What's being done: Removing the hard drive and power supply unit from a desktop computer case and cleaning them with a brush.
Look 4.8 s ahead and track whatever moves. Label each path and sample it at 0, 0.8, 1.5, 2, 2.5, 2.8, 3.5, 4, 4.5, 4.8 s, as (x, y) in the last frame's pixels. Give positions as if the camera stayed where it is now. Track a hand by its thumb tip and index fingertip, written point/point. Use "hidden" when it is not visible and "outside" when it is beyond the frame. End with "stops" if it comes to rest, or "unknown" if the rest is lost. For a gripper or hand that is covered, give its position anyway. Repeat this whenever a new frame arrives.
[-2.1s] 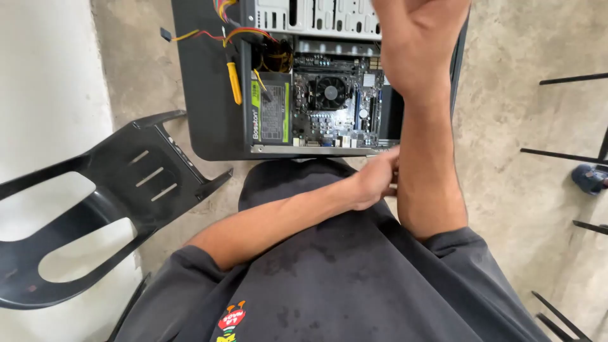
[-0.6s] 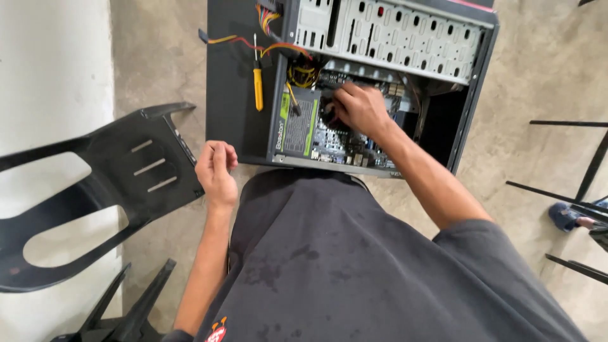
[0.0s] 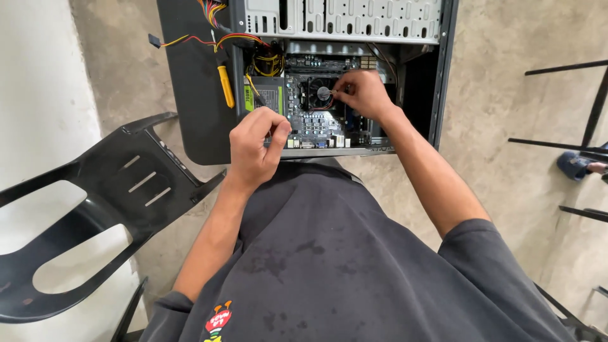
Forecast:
left hand: (284, 120)/(288, 133) (259, 141)/(264, 152) (271, 131)/(275, 142) (329, 90)/(335, 83) (331, 66)/(338, 81) (326, 99)/(328, 89) (323, 83)/(326, 90) (322, 91)/(325, 95) (303, 83)/(324, 75) (300, 92)/(308, 91)
right hand: (334, 96)/(336, 90) (289, 96)/(289, 81) (347, 77)/(339, 81) (348, 84)/(338, 88) (347, 81)/(338, 81) (340, 93)/(338, 92) (402, 109)/(397, 110) (404, 111)/(399, 111) (395, 109)/(390, 109) (366, 100)/(364, 102)

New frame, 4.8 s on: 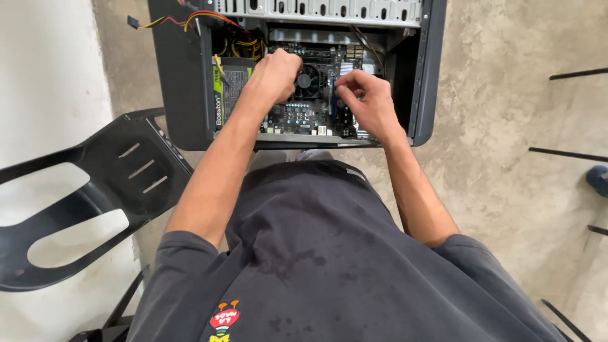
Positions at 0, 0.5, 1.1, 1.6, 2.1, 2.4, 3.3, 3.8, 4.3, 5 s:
yellow-handled screwdriver: (205, 59) (205, 59) (205, 59) (205, 59) (205, 59) (205, 59) (205, 59) (205, 59) (213, 66) (150, 127)
thin CPU fan cable: (299, 83) (299, 69) hidden hidden hidden hidden (285, 86) stops
left hand: (278, 79)/(287, 80) (284, 74)/(299, 68) (282, 80)/(285, 80) (288, 64)/(287, 82) (285, 76)/(282, 70) (272, 79)/(279, 85) (195, 80)/(199, 77) (142, 49)/(143, 45) (224, 72)/(216, 48) (156, 135)/(192, 113)
right hand: (339, 87)/(337, 89) (324, 68)/(316, 67) (327, 67)/(317, 66) (322, 71)/(316, 71) (317, 78)/(311, 77) (319, 85)/(310, 78) (340, 60)/(328, 57) (325, 114)/(322, 103) (358, 95)/(355, 90) (238, 72)/(234, 65)

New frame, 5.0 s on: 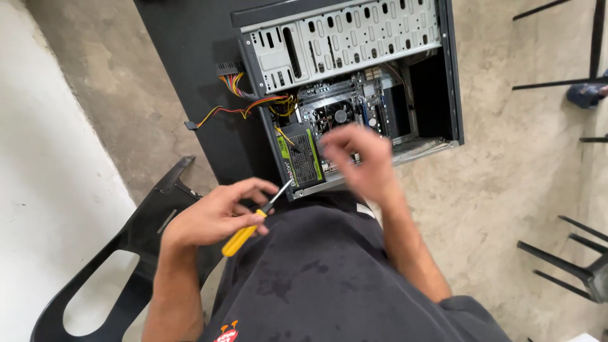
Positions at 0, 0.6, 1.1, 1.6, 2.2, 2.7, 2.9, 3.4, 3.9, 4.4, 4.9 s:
yellow-handled screwdriver: (258, 216) (504, 101) outside outside (512, 13) (504, 28) (504, 26) (495, 29) (485, 38) (481, 41) (478, 43)
left hand: (260, 219)/(279, 188) (456, 85)/(429, 68) (543, 132)/(547, 149) (545, 123)/(553, 133) (418, 74)/(404, 68) (434, 58)/(412, 43) (433, 59)/(413, 43) (434, 59)/(411, 43) (438, 60)/(420, 45) (435, 63)/(414, 42) (434, 61)/(422, 39)
right hand: (323, 146)/(322, 143) (486, 162)/(478, 97) outside outside outside (484, 20)/(486, 19) (485, 18)/(486, 18) (465, 33)/(482, 27) (472, 48)/(495, 23) (472, 49)/(494, 41) (450, 43)/(493, 35)

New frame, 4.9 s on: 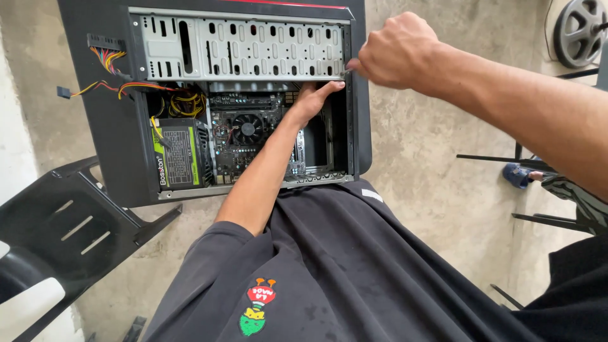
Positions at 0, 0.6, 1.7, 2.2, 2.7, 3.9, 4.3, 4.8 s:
yellow-handled screwdriver: (363, 65) (367, 49) (354, 42) (357, 37) (353, 40) outside (360, 56) (350, 48)
left hand: (342, 85)/(339, 65) (342, 85)/(333, 64) (332, 67)/(335, 70) (339, 65)/(341, 67) (338, 63)/(341, 66) (343, 81)/(338, 69) stops
right hand: (346, 64)/(389, 68) (350, 59)/(392, 60) (357, 42)/(367, 43) (370, 47)/(355, 42) (343, 61)/(380, 54) (383, 22)/(375, 16) (350, 69)/(353, 71) (342, 74)/(349, 67)

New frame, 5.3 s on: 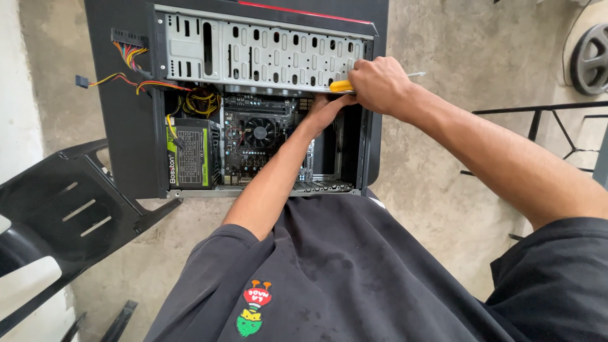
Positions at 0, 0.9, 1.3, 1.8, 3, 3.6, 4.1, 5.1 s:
yellow-handled screwdriver: (371, 81) (414, 106) (441, 81) outside outside stops
hard drive: hidden (338, 132) (316, 147) (235, 157) (264, 117) (328, 93) (335, 103) (312, 97)
blue paintbrush with yellow tip: hidden hidden hidden hidden hidden (468, 76) (382, 103) (409, 150)
left hand: (356, 100)/(351, 84) (346, 138)/(340, 129) (293, 184)/(313, 142) (242, 210)/(244, 143) (261, 135)/(280, 102) (303, 82)/(336, 82) (315, 88)/(343, 107) (302, 90)/(272, 89)
right hand: (351, 94)/(362, 84) (375, 105)/(382, 96) (399, 74)/(404, 70) outside (343, 172)/(346, 162) (403, 87)/(427, 78) (349, 92)/(353, 83) (368, 163)/(372, 152)

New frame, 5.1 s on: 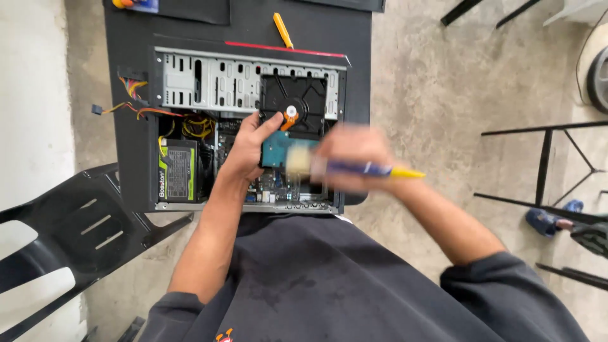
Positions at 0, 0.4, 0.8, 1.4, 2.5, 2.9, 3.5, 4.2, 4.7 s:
hard drive: (293, 122) (299, 137) (301, 160) (298, 145) (317, 119) (321, 123) (270, 127) (210, 139) (195, 55)
blue paintbrush with yellow tip: (353, 167) (426, 89) (423, 70) (406, 114) (357, 221) (377, 210) (406, 61) hidden hidden
left hand: (278, 116)/(259, 115) (287, 125)/(292, 111) (301, 158)/(314, 127) (290, 124)/(311, 87) (288, 81)/(340, 67) (308, 103)/(345, 68) (251, 105)/(273, 97) (185, 126)/(192, 113) (183, 49)/(168, 26)
right hand: (314, 178)/(322, 170) (370, 77)/(386, 78) (380, 111)/(379, 100) (347, 100)/(363, 95) (324, 214)/(330, 213) (336, 218)/(332, 214) (370, 36)/(366, 38) (362, 73)/(364, 70) (283, 57)/(284, 60)

